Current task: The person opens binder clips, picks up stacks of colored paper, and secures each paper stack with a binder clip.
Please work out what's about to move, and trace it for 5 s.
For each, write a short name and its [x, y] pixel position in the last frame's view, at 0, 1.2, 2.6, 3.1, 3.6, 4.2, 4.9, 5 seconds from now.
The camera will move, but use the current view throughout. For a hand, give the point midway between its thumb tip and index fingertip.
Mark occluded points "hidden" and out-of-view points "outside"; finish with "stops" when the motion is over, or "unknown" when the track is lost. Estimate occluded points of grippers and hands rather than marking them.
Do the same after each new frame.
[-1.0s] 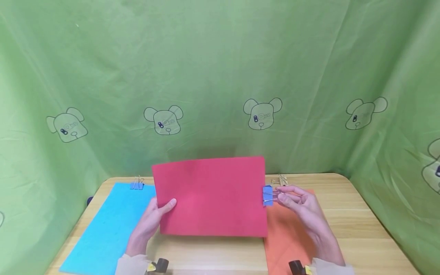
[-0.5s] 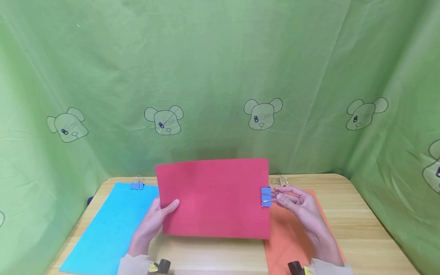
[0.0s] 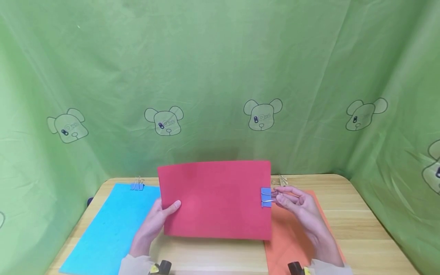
red paper stack: [217, 200] [218, 201] [215, 227] [201, 223] [195, 227] stops
blue binder clip: [266, 197] [263, 195] [248, 195] [222, 180] [206, 186] [198, 185] stops
left hand: [193, 199] [196, 203] [192, 221] [178, 224] [173, 234] [173, 240] stops
right hand: [285, 192] [284, 189] [278, 193] [290, 193] [287, 182] [284, 182] [289, 183] [291, 182]

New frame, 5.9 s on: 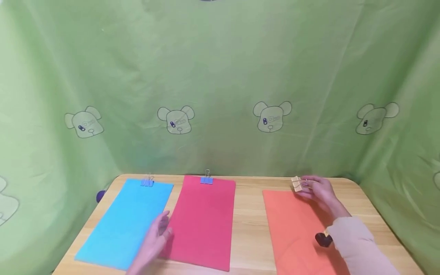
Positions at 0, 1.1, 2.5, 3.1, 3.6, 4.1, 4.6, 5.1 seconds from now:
pale yellow binder clip: [297, 184] [293, 210] [284, 214] [287, 217] [290, 219] [287, 215] [294, 217] [302, 219]
left hand: [182, 218] [195, 211] [193, 210] [192, 209] [192, 210] [191, 209] [196, 210] [238, 210]
right hand: [313, 181] [304, 207] [297, 217] [292, 210] [298, 209] [295, 211] [308, 218] [314, 222]

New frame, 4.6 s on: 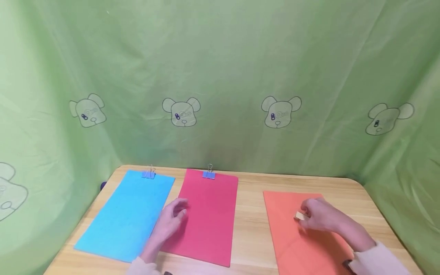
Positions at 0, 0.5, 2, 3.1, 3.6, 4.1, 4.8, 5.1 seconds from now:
orange paper stack: [304, 235] [304, 235] [304, 235] [307, 233] [301, 228] [293, 222] [289, 227] [290, 232]
pale yellow binder clip: [300, 216] [307, 218] [322, 226] [332, 225] [328, 216] [320, 203] [314, 197] [317, 198]
left hand: [199, 205] [242, 207] [285, 201] [286, 205] [280, 208] [271, 202] [266, 204] [267, 210]
right hand: [312, 217] [319, 221] [339, 230] [347, 229] [343, 220] [333, 207] [327, 202] [330, 203]

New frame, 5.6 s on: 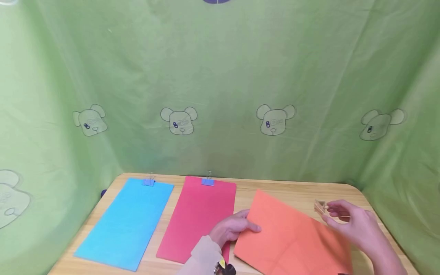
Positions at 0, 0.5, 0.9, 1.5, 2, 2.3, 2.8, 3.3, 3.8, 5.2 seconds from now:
orange paper stack: [291, 239] [281, 232] [265, 218] [242, 203] [239, 210] [243, 214] [246, 216] [249, 219] stops
pale yellow binder clip: [320, 207] [339, 209] [339, 213] [323, 218] [316, 222] [310, 221] [305, 223] [302, 225] stops
left hand: [269, 222] [255, 214] [242, 207] [221, 198] [220, 200] [221, 202] [222, 203] [225, 204] stops
right hand: [333, 211] [350, 210] [354, 211] [340, 219] [334, 220] [329, 221] [326, 223] [321, 225] stops

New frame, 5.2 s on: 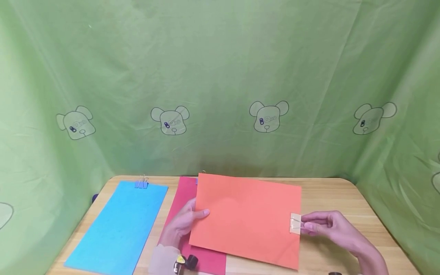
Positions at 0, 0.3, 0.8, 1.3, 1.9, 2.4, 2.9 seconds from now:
orange paper stack: [247, 219] [248, 219] [257, 216] [266, 226] [273, 236] [272, 233] [270, 230]
pale yellow binder clip: [296, 223] [295, 224] [303, 213] [309, 211] [306, 214] [296, 200] [278, 190]
left hand: [223, 205] [224, 205] [229, 212] [236, 218] [246, 231] [250, 228] [251, 228]
right hand: [314, 222] [314, 221] [321, 207] [326, 201] [321, 202] [326, 198] [324, 192]

